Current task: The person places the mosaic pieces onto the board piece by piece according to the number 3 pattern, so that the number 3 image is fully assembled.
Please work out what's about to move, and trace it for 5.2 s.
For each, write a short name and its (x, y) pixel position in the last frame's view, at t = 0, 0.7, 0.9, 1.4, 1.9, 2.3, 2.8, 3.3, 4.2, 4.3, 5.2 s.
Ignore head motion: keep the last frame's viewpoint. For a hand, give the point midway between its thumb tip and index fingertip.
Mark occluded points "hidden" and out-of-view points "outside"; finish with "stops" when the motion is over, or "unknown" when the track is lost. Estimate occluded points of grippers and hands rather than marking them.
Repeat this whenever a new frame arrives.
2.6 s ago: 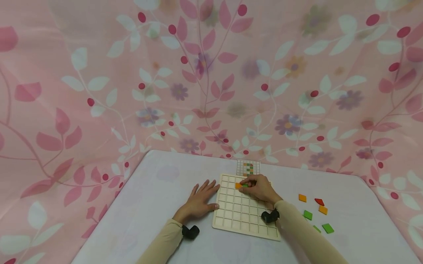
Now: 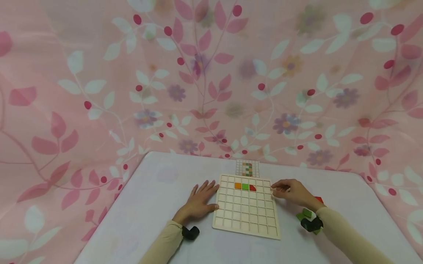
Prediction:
green square tile: (307, 213) (307, 213) (307, 213) (307, 213) (308, 216) (308, 217) (306, 216) (298, 211) (268, 197) (265, 196) (254, 195)
right hand: (272, 192) (300, 207) (305, 213) (307, 217) (307, 220) (307, 221) (309, 221) (300, 214) (269, 199) (267, 198) (255, 197)

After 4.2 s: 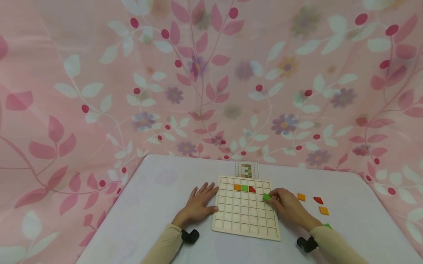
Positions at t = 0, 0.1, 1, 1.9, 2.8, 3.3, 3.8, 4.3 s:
green square tile: (267, 198) (265, 197) (254, 196) stops
right hand: (269, 200) (267, 199) (255, 198) stops

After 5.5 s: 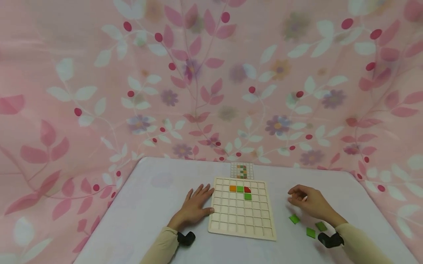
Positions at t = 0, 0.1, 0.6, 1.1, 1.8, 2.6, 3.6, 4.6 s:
orange square tile: (317, 209) (317, 209) (317, 209) (317, 209) (318, 210) (316, 209) (276, 202) (251, 204)
right hand: (288, 199) (293, 201) (313, 207) (315, 209) (319, 213) (318, 211) (277, 203) (252, 205)

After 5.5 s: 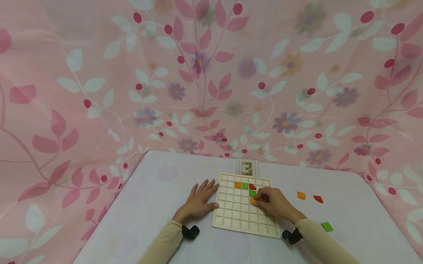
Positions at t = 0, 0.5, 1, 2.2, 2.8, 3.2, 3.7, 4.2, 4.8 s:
green square tile: (299, 218) (299, 218) (299, 218) (299, 218) (299, 218) (300, 219) (299, 220) (298, 217) (286, 210)
right hand: (253, 204) (253, 204) (253, 204) (282, 192) (300, 217) (301, 222) (300, 222) (299, 220) (286, 213)

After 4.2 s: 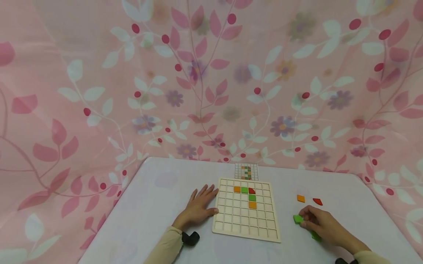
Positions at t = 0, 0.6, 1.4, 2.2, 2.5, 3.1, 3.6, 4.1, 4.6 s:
green square tile: (298, 219) (285, 213) (259, 205) (247, 203) stops
right hand: (299, 223) (286, 216) (260, 207) (248, 206) (246, 206) (245, 207) (245, 208) (245, 207) (257, 201)

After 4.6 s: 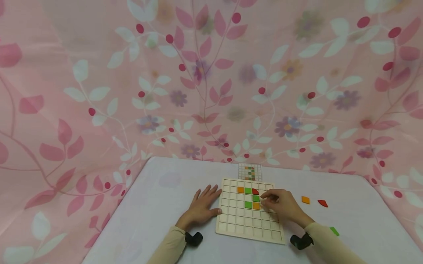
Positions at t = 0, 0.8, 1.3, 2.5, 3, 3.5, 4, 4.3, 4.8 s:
green square tile: (334, 231) (334, 231) (334, 231) (334, 233) (333, 232) (313, 227) (290, 219) (281, 216) (268, 214)
right hand: (261, 202) (298, 210) (316, 218) (334, 235) (333, 235) (315, 230) (290, 221) (280, 219) (267, 218)

